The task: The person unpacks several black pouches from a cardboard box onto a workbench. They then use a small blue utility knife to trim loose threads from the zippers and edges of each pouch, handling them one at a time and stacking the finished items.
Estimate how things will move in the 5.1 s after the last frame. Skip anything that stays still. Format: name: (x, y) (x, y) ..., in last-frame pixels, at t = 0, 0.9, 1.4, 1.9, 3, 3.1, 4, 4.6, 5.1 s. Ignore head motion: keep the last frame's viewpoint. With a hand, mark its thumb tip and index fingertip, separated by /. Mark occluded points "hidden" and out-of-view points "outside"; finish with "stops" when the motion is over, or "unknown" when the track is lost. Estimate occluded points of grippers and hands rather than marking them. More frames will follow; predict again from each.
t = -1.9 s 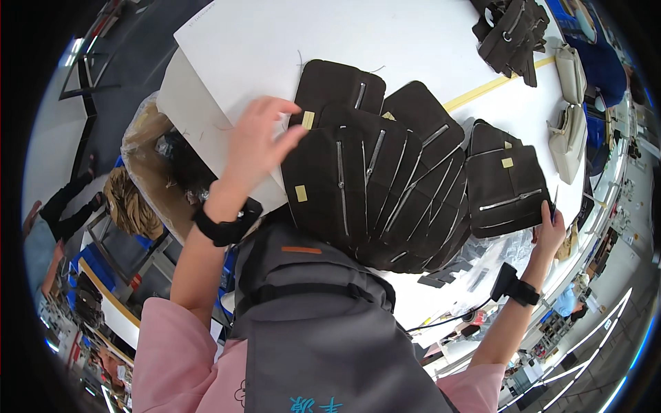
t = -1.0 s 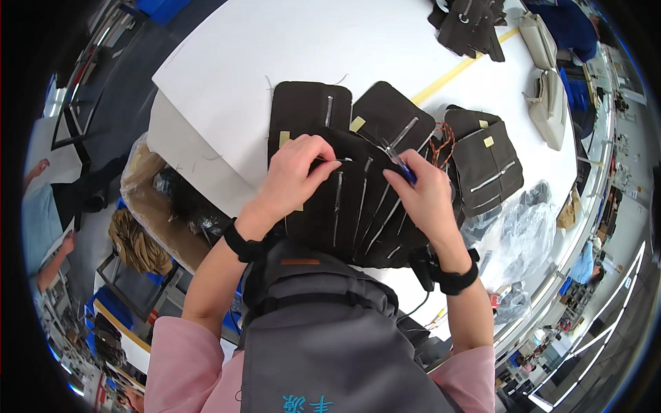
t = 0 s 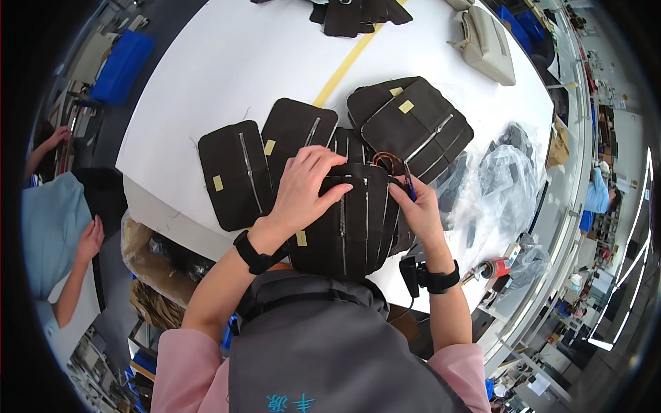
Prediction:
blue thread snips: (410, 185) (409, 197) (369, 210) (359, 193) (364, 201) (364, 201) (393, 174) (385, 186) (378, 183)
black zippered pouch: (376, 217) (368, 223) (370, 178) (370, 172) (374, 233) (374, 234) (374, 221) stops
black zippered pouch: (390, 222) (386, 229) (397, 186) (397, 186) hidden hidden (388, 228) stops
left hand: (344, 186)/(341, 161) (337, 192)/(331, 169) (335, 182)/(334, 164) (330, 192)/(333, 179) (340, 179)/(329, 180) (340, 179)/(329, 180) (346, 165)/(342, 153) (349, 161)/(348, 161) (350, 162)/(350, 162)
right hand: (390, 186)/(390, 185) (378, 197)/(398, 179) (350, 213)/(364, 201) (348, 198)/(362, 197) (360, 204)/(367, 188) (360, 204)/(366, 189) (375, 174)/(385, 175) (380, 189)/(389, 176) (378, 187)/(383, 175)

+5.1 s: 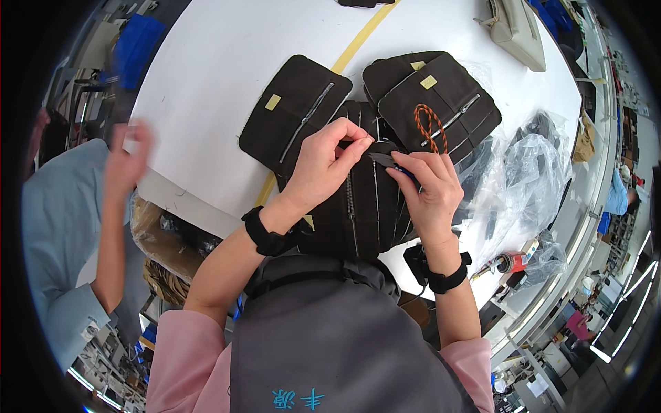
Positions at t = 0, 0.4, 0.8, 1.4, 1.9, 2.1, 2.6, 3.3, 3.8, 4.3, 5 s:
blue thread snips: (395, 165) (392, 163) (438, 159) (424, 169) (430, 167) (430, 168) (405, 172) (411, 164) (408, 172) (433, 182) (463, 181)
black zippered pouch: (339, 212) (339, 212) (338, 210) (325, 211) (332, 215) (332, 213) (332, 213) (328, 206) (330, 207) (358, 204) (463, 123)
black zippered pouch: (387, 206) (387, 207) (384, 198) (366, 196) (375, 207) (373, 201) (373, 202) (369, 195) (366, 198) (408, 226) hidden
black zippered pouch: (403, 217) (403, 217) (403, 199) (391, 198) (397, 199) (398, 200) (397, 208) (395, 203) (388, 205) hidden hidden
left hand: (364, 140)/(364, 140) (364, 142)/(364, 142) (364, 146)/(358, 141) (341, 145)/(335, 146) (388, 153)/(384, 147) (384, 145)/(381, 144) (385, 145)/(383, 147) (318, 156)/(317, 140) (333, 162)/(323, 155) (360, 152)/(358, 137) (355, 143)/(349, 107)
right hand: (394, 169)/(400, 157) (395, 167)/(399, 156) (420, 159)/(433, 154) (408, 166)/(416, 174) (413, 165)/(422, 167) (420, 169)/(430, 163) (403, 178)/(413, 166) (400, 165)/(413, 163) (390, 168)/(397, 172) (399, 176)/(405, 172) (452, 165)/(453, 160)

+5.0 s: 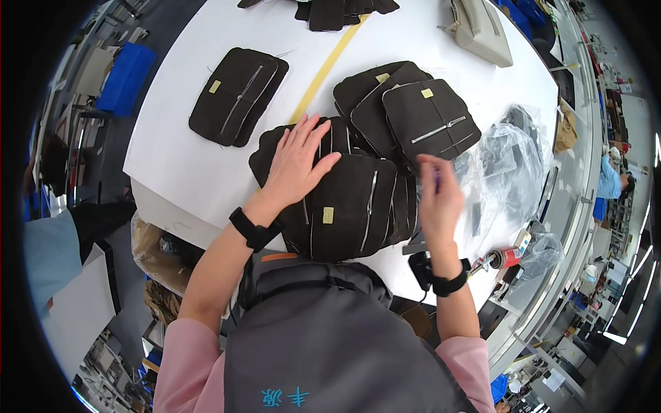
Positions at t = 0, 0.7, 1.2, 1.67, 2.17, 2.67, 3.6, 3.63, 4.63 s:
blue thread snips: (436, 179) (378, 189) (355, 179) (348, 190) (366, 201) (381, 211) (391, 191) (388, 192) (391, 175)
black zippered pouch: (351, 206) (327, 214) (322, 217) (319, 224) (330, 234) (324, 227) (337, 217) (334, 218) (330, 218)
black zippered pouch: (401, 204) hidden hidden hidden hidden hidden (367, 158) (364, 158) hidden
left hand: (333, 155)/(325, 123) (289, 148)/(284, 122) (303, 152)/(295, 134) (291, 154)/(279, 149) (296, 149)/(282, 148) (307, 150)/(294, 151) (322, 195)/(327, 165) (321, 196)/(326, 166) (356, 170)/(356, 164)
right hand: (424, 166)/(424, 161) (353, 187)/(365, 177) (336, 186)/(352, 184) (333, 197)/(351, 196) (346, 212)/(362, 206) (351, 214)/(357, 212) (365, 189)/(375, 194) (364, 190)/(375, 196) (372, 173)/(377, 175)

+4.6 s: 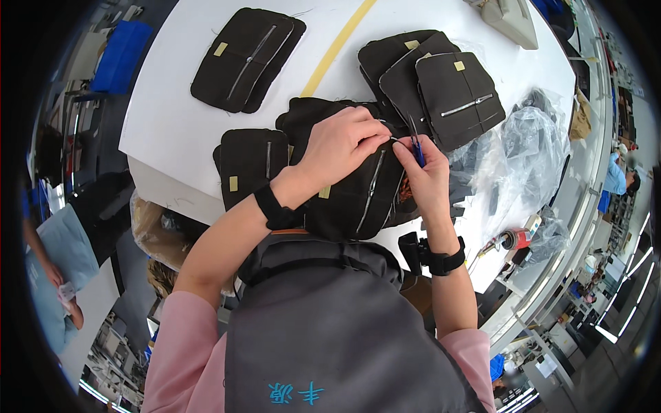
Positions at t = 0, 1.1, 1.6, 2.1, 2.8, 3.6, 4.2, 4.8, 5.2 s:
blue thread snips: (417, 148) (421, 142) (396, 149) (407, 142) (384, 126) (380, 124) (419, 130) (547, 129) (484, 140)
black zippered pouch: (351, 191) (353, 180) (346, 183) (350, 185) (350, 181) (351, 182) (350, 182) (465, 129) (444, 125)
black zippered pouch: hidden (400, 183) (392, 191) (364, 121) (394, 191) (396, 195) (375, 125) (448, 68) (441, 71)
left hand: (381, 139)/(381, 133) (328, 101)/(323, 102) (320, 109)/(319, 90) (340, 106)/(339, 101) (348, 101)/(344, 103) (351, 106)/(348, 107) (345, 98)/(342, 102) (274, 89)/(271, 78) (323, 118)/(318, 105)
right hand: (397, 144)/(401, 146) (407, 145)/(420, 138) (385, 151)/(395, 150) (389, 142)/(404, 136) (379, 129)/(387, 118) (383, 127)/(388, 119) (388, 139)/(397, 131) (526, 121)/(522, 120) (468, 120)/(471, 114)

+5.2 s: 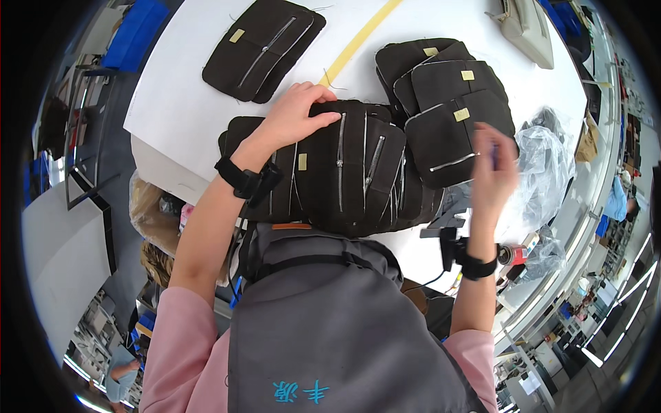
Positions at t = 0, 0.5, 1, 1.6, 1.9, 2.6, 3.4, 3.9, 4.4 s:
blue thread snips: (494, 155) (418, 144) (390, 159) (389, 148) (385, 144) (432, 136) (411, 150) (407, 150) (404, 147)
black zippered pouch: (330, 167) (341, 179) (339, 182) (337, 180) stops
black zippered pouch: (382, 165) (389, 182) (382, 200) (380, 192) (380, 191) (390, 176) (384, 184) stops
left hand: (334, 116)/(330, 101) (356, 127)/(354, 119) (367, 125)/(363, 119) (373, 119)/(366, 120) (371, 116)/(363, 119) (371, 103)/(370, 101) (388, 116)/(382, 120) (377, 111)/(375, 109) (380, 121)/(370, 119)
right hand: (481, 133)/(484, 127) (404, 143)/(410, 135) (387, 164)/(397, 151) (389, 151)/(397, 140) (385, 148)/(392, 137) (422, 139)/(433, 129) (405, 154)/(414, 144) (402, 153)/(410, 144) (399, 152)/(407, 142)

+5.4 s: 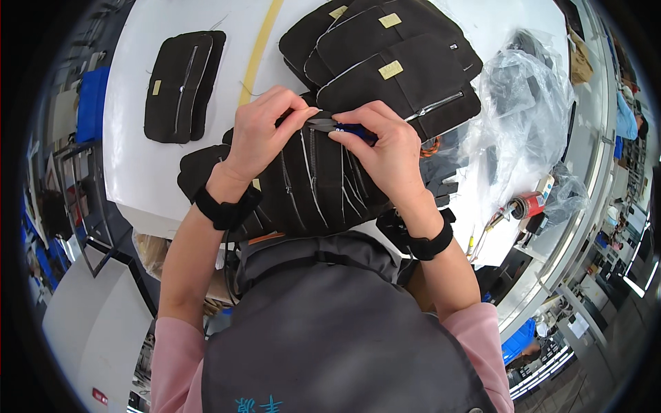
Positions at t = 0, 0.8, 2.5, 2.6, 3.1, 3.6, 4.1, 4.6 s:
blue thread snips: (341, 127) (362, 157) (397, 164) (397, 162) (395, 156) (395, 166) (365, 186) (376, 185)
black zippered pouch: (283, 186) (275, 183) (289, 190) (287, 190) (283, 182) (286, 185) (286, 180) (291, 163)
black zippered pouch: (327, 176) (325, 168) (335, 150) (333, 149) (330, 145) (334, 147) (334, 149) (352, 133)
left hand: (308, 111)/(297, 110) (251, 108)/(247, 98) (260, 137)/(261, 124) (259, 138)/(260, 125) (256, 128)/(259, 126) (270, 115)/(268, 108) (280, 110)/(278, 108) (288, 93)/(289, 89)
right hand: (336, 135)/(342, 121) (345, 173)/(362, 157) (376, 167)/(375, 172) (376, 165)/(374, 170) (375, 158)/(373, 162) (374, 168)/(376, 171) (346, 192)/(361, 187) (346, 189)/(364, 193)

